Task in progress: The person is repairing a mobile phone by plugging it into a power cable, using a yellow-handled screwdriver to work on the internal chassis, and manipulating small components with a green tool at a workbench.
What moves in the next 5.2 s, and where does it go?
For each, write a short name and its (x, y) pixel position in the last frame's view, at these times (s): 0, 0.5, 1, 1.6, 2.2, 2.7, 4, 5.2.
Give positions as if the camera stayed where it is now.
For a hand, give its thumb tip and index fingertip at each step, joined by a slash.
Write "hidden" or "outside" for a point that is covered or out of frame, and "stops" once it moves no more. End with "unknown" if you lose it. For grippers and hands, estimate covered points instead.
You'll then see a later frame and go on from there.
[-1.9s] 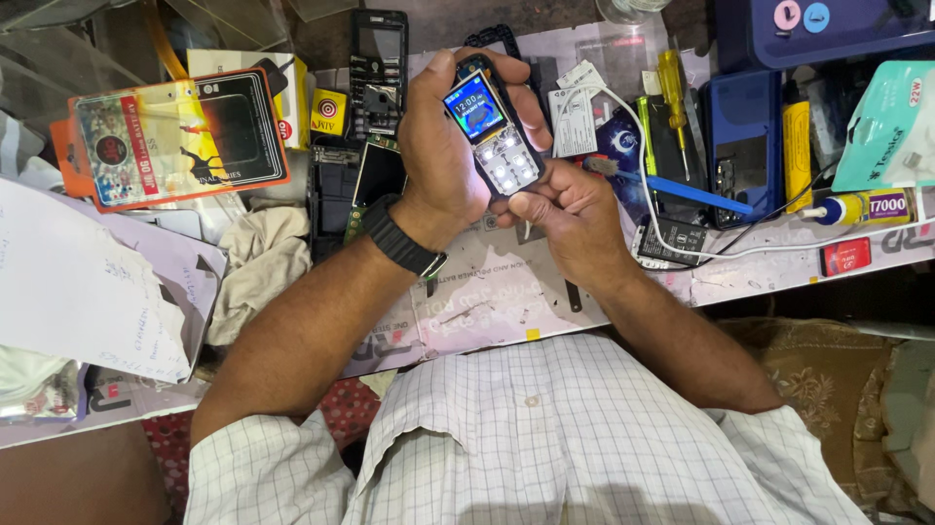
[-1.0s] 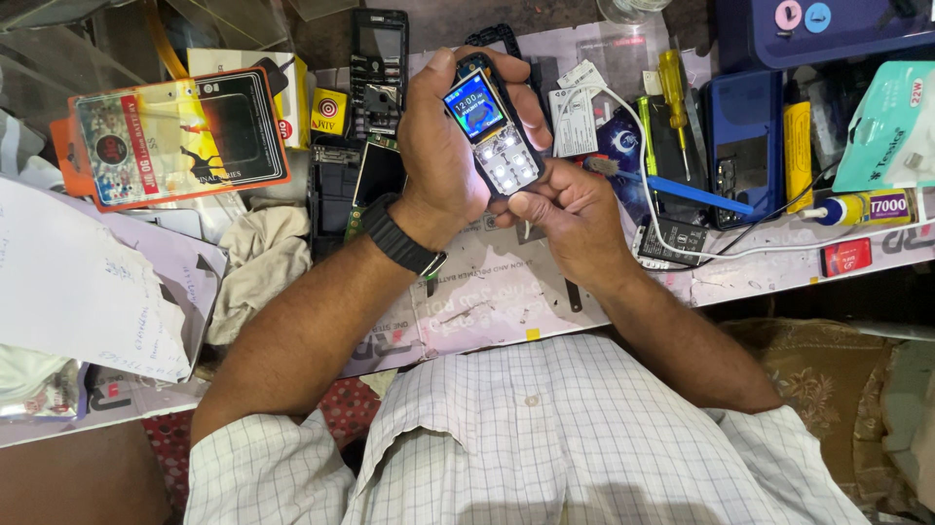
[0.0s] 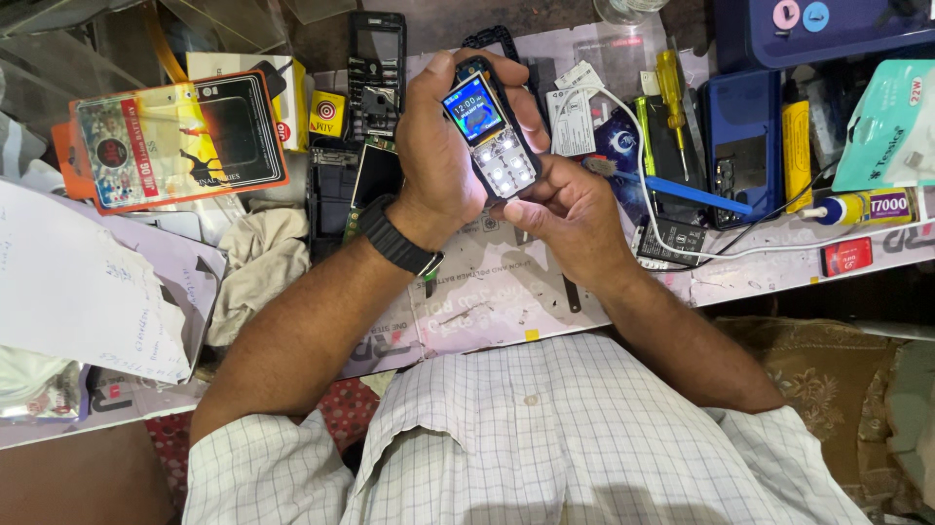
right hand: (509, 208)/(506, 176) (509, 209)/(507, 175) (509, 205)/(507, 179) (509, 206)/(522, 170) (504, 201)/(522, 199) (505, 200)/(524, 194) (507, 204)/(530, 193) (520, 199)/(555, 174)

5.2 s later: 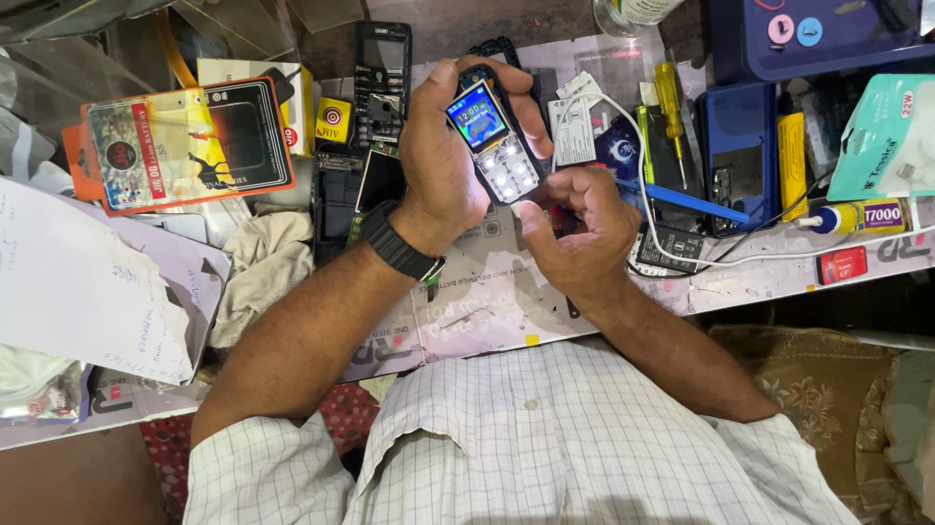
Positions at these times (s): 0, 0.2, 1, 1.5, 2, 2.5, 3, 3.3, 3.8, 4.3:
black keypad mobile phone: (492, 136) (493, 135) (482, 138) (471, 130) (473, 127) (475, 129) (474, 126) (477, 128) stops
left hand: (440, 61)/(515, 82) (440, 60)/(515, 79) (419, 65)/(492, 82) (412, 59)/(472, 88) (412, 56)/(477, 83) (411, 56)/(477, 82) (405, 53)/(473, 79) (411, 54)/(477, 78) (408, 55)/(481, 80) (413, 61)/(485, 78)
right hand: (524, 205)/(558, 181) (518, 207)/(552, 183) (518, 211)/(529, 208) (519, 219)/(536, 206) (529, 210)/(528, 200) (530, 209)/(527, 201) (530, 207)/(529, 202) (529, 207)/(527, 201) (531, 202)/(529, 197) (530, 203)/(550, 195)

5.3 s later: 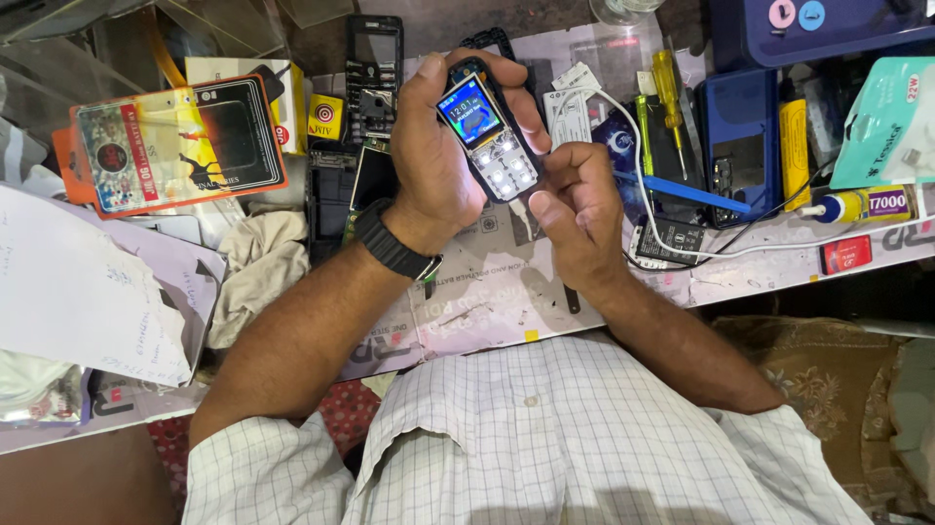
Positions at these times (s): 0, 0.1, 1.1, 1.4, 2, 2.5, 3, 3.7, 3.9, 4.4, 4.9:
black keypad mobile phone: (489, 133) (489, 132) (489, 132) (489, 132) (491, 131) (491, 131) (491, 131) hidden hidden hidden (441, 140)
white charging cable: (638, 163) (638, 165) (639, 165) (640, 165) (640, 164) (640, 162) (640, 162) (645, 181) (642, 189) (637, 208) (635, 183)
right hand: (538, 198)/(551, 162) (536, 200)/(550, 163) (511, 200)/(520, 166) (512, 200)/(522, 167) (513, 199)/(521, 164) (512, 199)/(520, 164) (512, 199)/(521, 163) (507, 193)/(518, 165) (505, 206)/(511, 171) (504, 239)/(510, 217) (494, 270)/(502, 254)

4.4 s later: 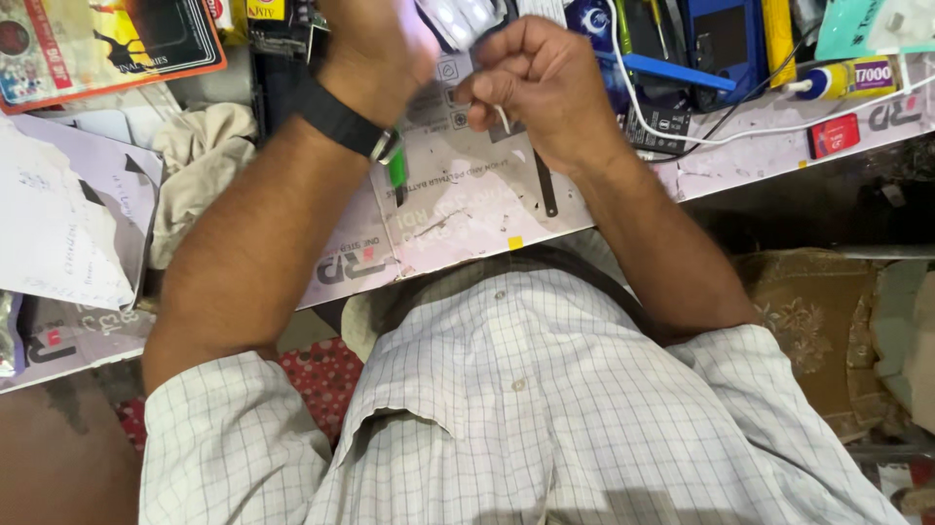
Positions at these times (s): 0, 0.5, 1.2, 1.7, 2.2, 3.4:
black keypad mobile phone: hidden outside outside outside outside (456, 20)
white charging cable: (621, 61) (618, 33) stops
yellow-handled screwdriver: outside outside outside outside outside (683, 39)
right hand: (477, 73)/(482, 53) (467, 106)/(474, 79) (502, 2)/outside outside outside (593, 22)/outside

